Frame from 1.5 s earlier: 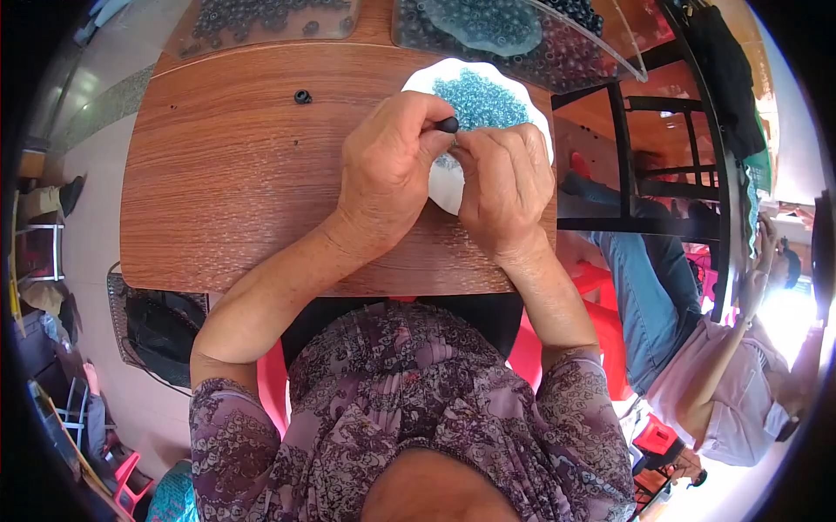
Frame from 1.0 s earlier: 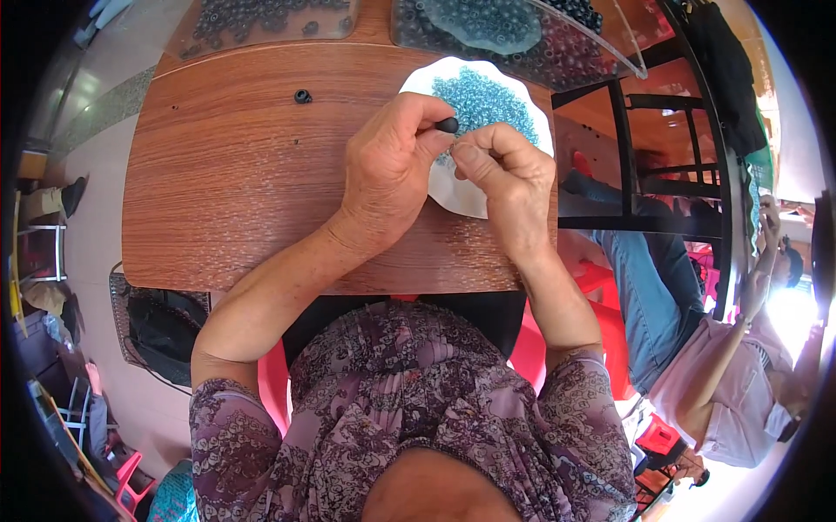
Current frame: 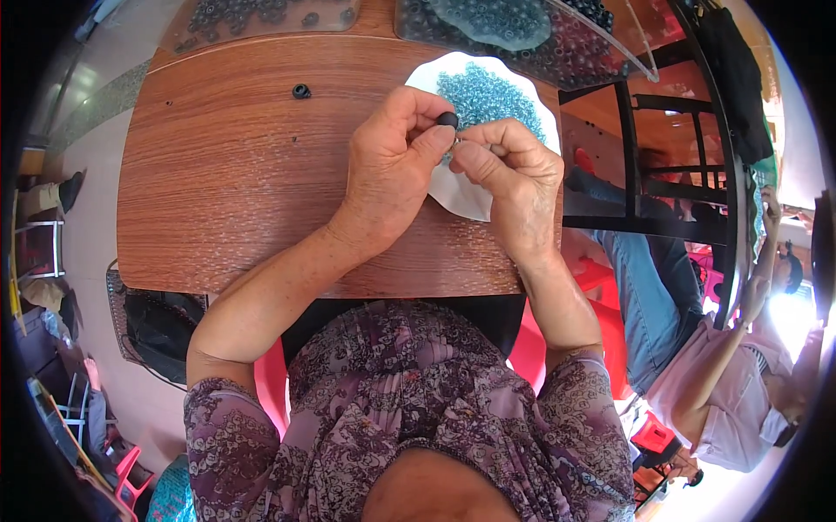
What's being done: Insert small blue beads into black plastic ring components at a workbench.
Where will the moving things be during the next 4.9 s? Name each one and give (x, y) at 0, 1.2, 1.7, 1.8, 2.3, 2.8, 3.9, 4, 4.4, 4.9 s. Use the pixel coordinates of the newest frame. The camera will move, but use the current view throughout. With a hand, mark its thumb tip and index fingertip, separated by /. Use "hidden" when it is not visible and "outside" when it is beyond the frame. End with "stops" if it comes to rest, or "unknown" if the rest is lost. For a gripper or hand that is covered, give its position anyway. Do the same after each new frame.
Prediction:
black plastic ring bead: (447, 120) hidden hidden hidden (389, 152) (421, 214) (417, 230) (415, 222) (417, 203) (405, 234)
small cluster of blue beads on clear thread: (455, 141) (456, 131) (451, 126) (447, 124) (458, 120) (498, 192) (489, 195) (487, 190) (484, 173) (490, 162)
left hand: (446, 133)/(447, 113) (444, 126)/(447, 125) (445, 138)/(448, 129) (441, 133)/(445, 124) (448, 119)/(452, 131) (485, 188)/(491, 194) (478, 190)/(475, 207) (478, 185)/(475, 202) (481, 165)/(476, 186) (486, 172)/(478, 164)
right hand: (457, 149)/(459, 144) (470, 124)/(464, 142) (473, 109)/(458, 130) (475, 111)/(458, 130) (650, 447)/(658, 442) outside (497, 206)/(516, 203) (495, 202)/(512, 196) (492, 186)/(512, 175) (496, 175)/(511, 164)

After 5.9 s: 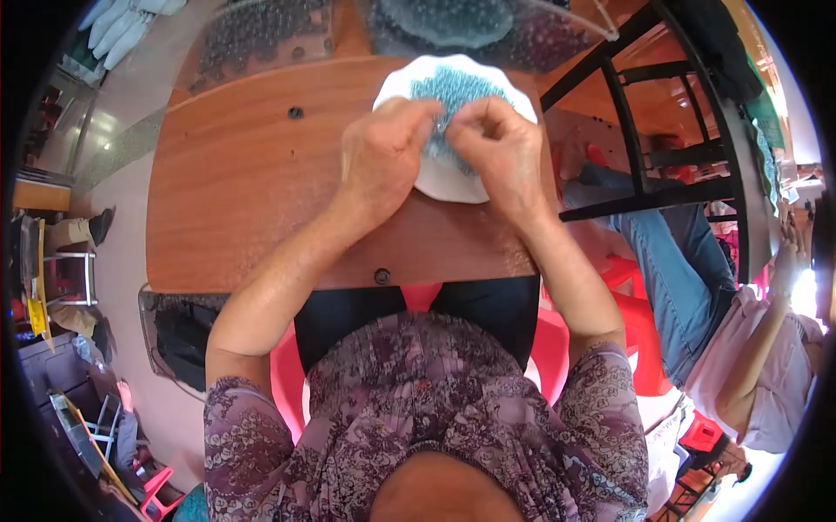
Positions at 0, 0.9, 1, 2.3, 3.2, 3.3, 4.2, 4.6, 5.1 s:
small cluster of blue beads on clear thread: hidden hidden hidden (437, 137) (443, 123) stops
left hand: (432, 130)/(437, 113) (413, 158)/(418, 146) (420, 155)/(427, 146) (422, 125)/(431, 133) (443, 134)/(445, 117) (445, 130)/(445, 114) (434, 130)/(443, 115) (434, 135)/(441, 121) (436, 128)/(437, 122)
right hand: (454, 127)/(457, 118) (471, 141)/(472, 128) (469, 142)/(469, 129) (458, 139)/(457, 133) (462, 128)/(459, 118) (466, 126)/(463, 119) (458, 135)/(453, 130) (458, 132)/(452, 128) (451, 134)/(453, 125)

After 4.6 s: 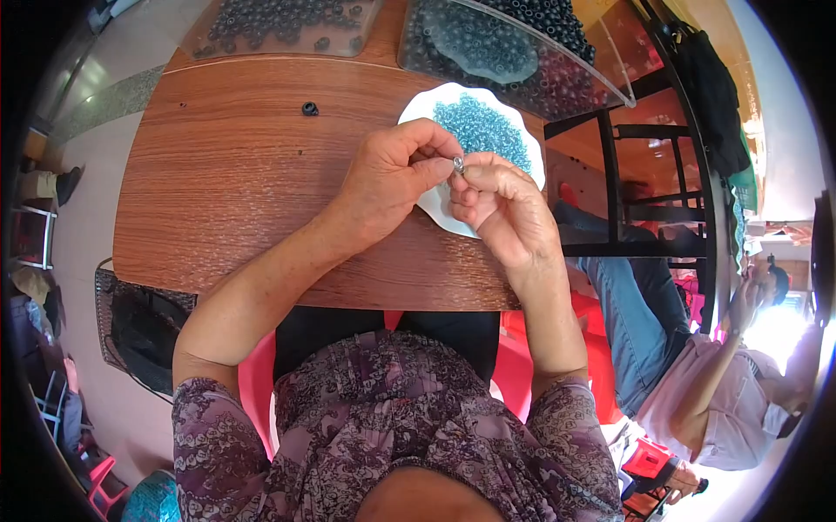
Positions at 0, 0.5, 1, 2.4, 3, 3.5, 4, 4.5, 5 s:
small cluster of blue beads on clear thread: (458, 164) (464, 162) (466, 164) (458, 176) (465, 176) (456, 178) (461, 172) (462, 176) (453, 181)
left hand: (451, 169)/(459, 157) (458, 164)/(458, 158) (456, 173)/(464, 146) (455, 186)/(460, 149) (457, 172)/(466, 168) (448, 171)/(452, 174) (458, 184)/(459, 177) (454, 176)/(459, 174) (456, 158)/(445, 188)
right hand: (475, 171)/(469, 165) (469, 172)/(471, 163) (472, 173)/(481, 164) (472, 186)/(475, 174) (478, 185)/(478, 176) (470, 182)/(476, 176) (469, 185)/(477, 178) (468, 188)/(472, 177) (464, 191)/(469, 180)

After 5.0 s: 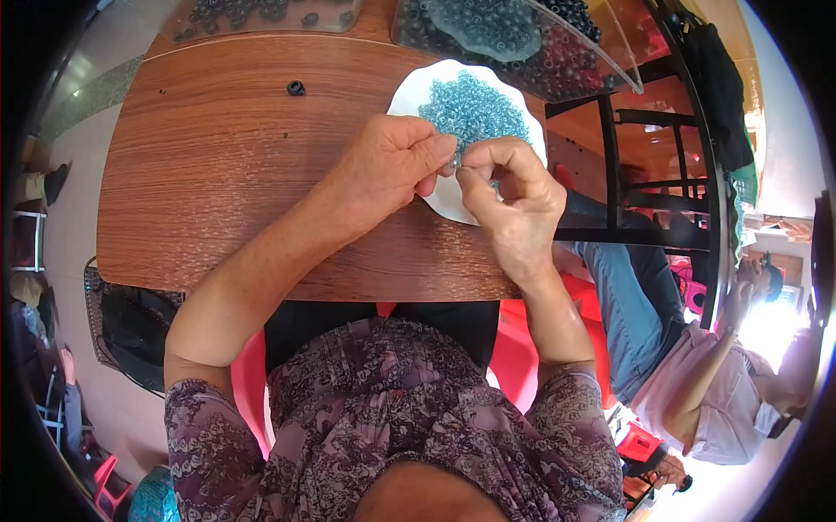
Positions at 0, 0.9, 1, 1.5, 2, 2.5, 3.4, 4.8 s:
small cluster of blue beads on clear thread: (453, 164) (452, 169) (455, 168) (453, 174) (455, 170) (455, 174) (469, 165) (479, 148)
left hand: (458, 141)/(445, 172) (462, 146)/(445, 178) (462, 145)/(445, 176) (463, 146)/(442, 184) (463, 147)/(444, 181) (460, 144)/(449, 185) (464, 172)/(469, 154) (441, 149)/(454, 134)
right hand: (464, 176)/(470, 164) (478, 174)/(479, 172) (475, 180)/(478, 172) (476, 185)/(476, 181) (465, 176)/(481, 162) (471, 181)/(493, 171) (473, 177)/(495, 156) (489, 150)/(494, 139)

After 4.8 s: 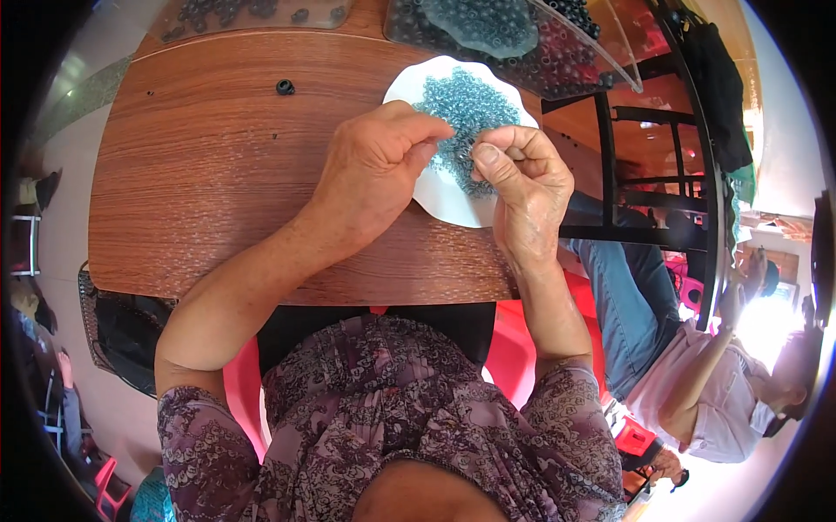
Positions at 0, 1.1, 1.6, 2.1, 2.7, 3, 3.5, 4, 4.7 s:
small cluster of blue beads on clear thread: (472, 147) (457, 155) (457, 167) stops
left hand: (432, 149)/(445, 133) (449, 169)/(451, 140) (449, 161)/(456, 152) (448, 155)/(454, 137) (447, 169)/(463, 133) (446, 166)/(453, 125) (447, 170)/(453, 127) (447, 170)/(449, 149) (445, 151)/(435, 160)
right hand: (482, 149)/(487, 138) (471, 159)/(477, 145) (466, 173)/(482, 166) (459, 173)/(471, 162) (476, 143)/(473, 188) (483, 147)/(460, 171) (476, 152)/(462, 184) (473, 158)/(459, 178) (474, 156)/(469, 147)

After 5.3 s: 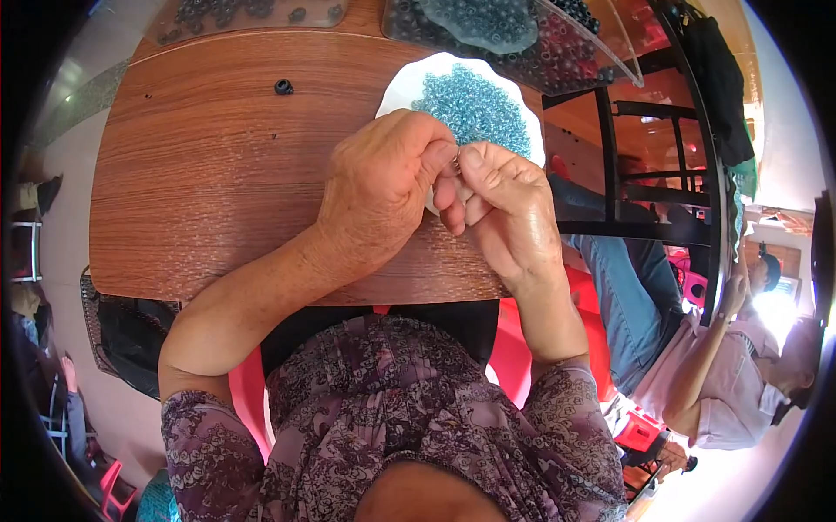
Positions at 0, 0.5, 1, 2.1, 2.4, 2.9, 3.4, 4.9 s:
left hand: (449, 147)/(440, 152) (447, 138)/(447, 161) (451, 148)/(435, 181) (439, 165)/(449, 145) (445, 162)/(437, 174) (443, 152)/(421, 188) (424, 113)/(430, 123) (320, 142)/(320, 120)
right hand: (474, 145)/(450, 168) (467, 159)/(472, 144) (462, 175)/(471, 152) (467, 173)/(467, 156) (462, 181)/(473, 163) (490, 179)/(504, 167) (476, 184)/(478, 174) (335, 163)/(335, 144)

